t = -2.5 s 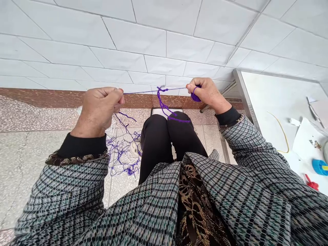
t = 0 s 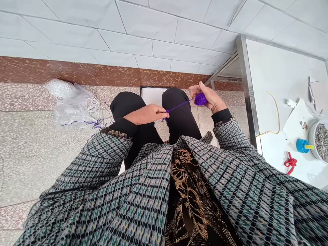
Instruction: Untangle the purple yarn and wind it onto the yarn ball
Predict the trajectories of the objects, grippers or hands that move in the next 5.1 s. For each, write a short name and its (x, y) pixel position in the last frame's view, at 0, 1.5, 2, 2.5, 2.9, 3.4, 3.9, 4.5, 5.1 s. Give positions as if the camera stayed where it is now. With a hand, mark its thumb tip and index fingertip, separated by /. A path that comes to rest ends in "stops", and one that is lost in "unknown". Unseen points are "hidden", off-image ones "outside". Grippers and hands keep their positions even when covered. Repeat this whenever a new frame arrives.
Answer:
purple yarn ball: (200, 99) hidden (139, 81) stops
tangled purple yarn strand: (169, 111) (156, 98) (158, 90) (161, 71) (160, 62) (153, 61) (156, 66) (156, 53) (156, 55)
left hand: (166, 115)/(164, 120) (158, 100)/(157, 97) (154, 94)/(153, 91) unknown
right hand: (194, 78)/(190, 89) (156, 94)/(157, 100) (162, 92)/(163, 92) (164, 69)/(161, 70) (156, 48)/(152, 47) (151, 51)/(144, 43) (151, 60)/(158, 63) (161, 25)/(171, 50) (175, 37)/(175, 49)

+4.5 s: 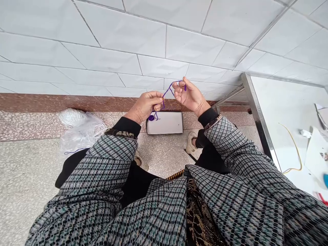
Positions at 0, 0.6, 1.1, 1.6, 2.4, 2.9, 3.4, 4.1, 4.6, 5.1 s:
tangled purple yarn strand: (168, 90) (167, 90) (165, 101) (165, 103) (164, 106) (163, 110) (163, 110) (164, 108) (162, 108) (160, 98)
left hand: (165, 101)/(162, 99) (166, 98)/(163, 101) (169, 101)/(162, 106) (164, 103)/(160, 108) (163, 103)/(164, 105) (165, 106)/(163, 107) unknown
right hand: (174, 69)/(181, 87) (184, 74)/(184, 83) (159, 96)/(165, 100) (163, 98)/(166, 101) (165, 104)/(165, 104) (165, 107)/(164, 107) (164, 107)/(165, 107) (165, 105)/(167, 105) (170, 94)/(179, 100) (177, 87)/(176, 92)

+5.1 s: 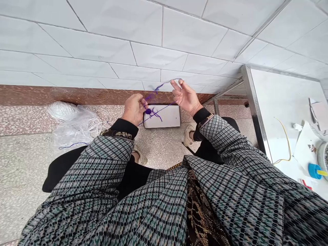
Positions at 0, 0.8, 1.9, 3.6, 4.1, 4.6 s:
purple yarn ball: (148, 111) (148, 111) (148, 111) (148, 111) (155, 114) (159, 115)
tangled purple yarn strand: (156, 91) (167, 93) (179, 96) (155, 141) (151, 148) (152, 152)
left hand: (147, 95)/(140, 97) (129, 97)/(128, 100) (159, 114)/(156, 116) (151, 121)/(140, 141) (164, 156)/(157, 168) (161, 160)/(157, 168)
right hand: (175, 79)/(174, 85) (185, 82)/(193, 90) (207, 75)/(199, 69) unknown

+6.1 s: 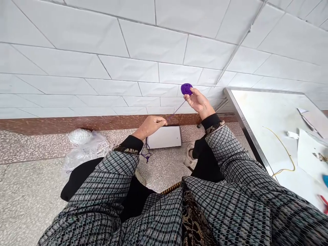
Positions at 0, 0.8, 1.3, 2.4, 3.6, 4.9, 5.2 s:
purple yarn ball: (187, 90) (168, 118) (168, 107) hidden (182, 91) (189, 89) (159, 111)
tangled purple yarn strand: (148, 152) (138, 141) (142, 151) (138, 153) (146, 132) (133, 156) (144, 153)
left hand: (167, 122)/(165, 126) (134, 95)/(129, 104) (147, 111)/(145, 107) (164, 123)/(162, 127) (151, 114)/(154, 120) (143, 132)/(144, 129) (152, 121)/(154, 108)
right hand: (185, 88)/(190, 88) (167, 119)/(166, 115) (165, 105)/(167, 103) unknown

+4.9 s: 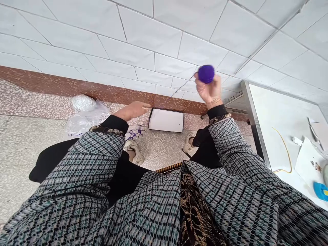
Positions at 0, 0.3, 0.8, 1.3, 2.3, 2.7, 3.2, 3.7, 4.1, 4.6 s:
purple yarn ball: (206, 74) (170, 91) (193, 71) (181, 99) (183, 91) (174, 82) (168, 120) (168, 116) (170, 112) (170, 111)
tangled purple yarn strand: (136, 132) (147, 131) (143, 123) (140, 126) (138, 126) (139, 127) (136, 132) (129, 133) (129, 132) (131, 128)
left hand: (149, 111)/(149, 108) (161, 101)/(164, 88) (162, 100)/(159, 101) (160, 108)/(152, 111) (161, 102)/(160, 110) (164, 101)/(165, 105) (158, 123)/(152, 125) (135, 126)/(141, 124) (139, 124)/(142, 118) (139, 118)/(140, 115)
right hand: (207, 71)/(199, 73) (168, 89)/(167, 88) (190, 64)/(188, 72) (181, 102)/(178, 96) (183, 82)/(173, 86) (170, 79)/(172, 84) (169, 120)/(160, 120) (165, 112)/(158, 112) (167, 106)/(161, 108) (169, 105)/(162, 106)

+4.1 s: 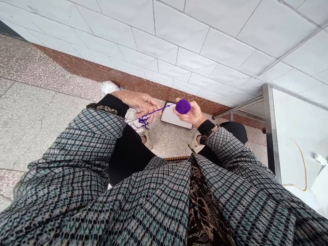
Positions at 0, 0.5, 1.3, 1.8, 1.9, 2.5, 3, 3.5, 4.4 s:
tangled purple yarn strand: (145, 119) (146, 116) (148, 100) (156, 100) (165, 113) (164, 111) (168, 107) stops
left hand: (154, 112)/(157, 108) (154, 108)/(155, 105) (155, 76)/(153, 76) (148, 80)/(151, 78) (153, 93)/(155, 94) (173, 108)/(175, 107) (169, 103)/(169, 104) (170, 101)/(171, 102) (173, 102)/(173, 102)
right hand: (181, 100)/(175, 102) (183, 100)/(177, 100) (183, 109)/(175, 108) (184, 108)/(176, 109) (184, 106)/(178, 107) (185, 102)/(178, 101) (184, 103)/(177, 102) (184, 101)/(177, 99) (184, 99)/(177, 97)

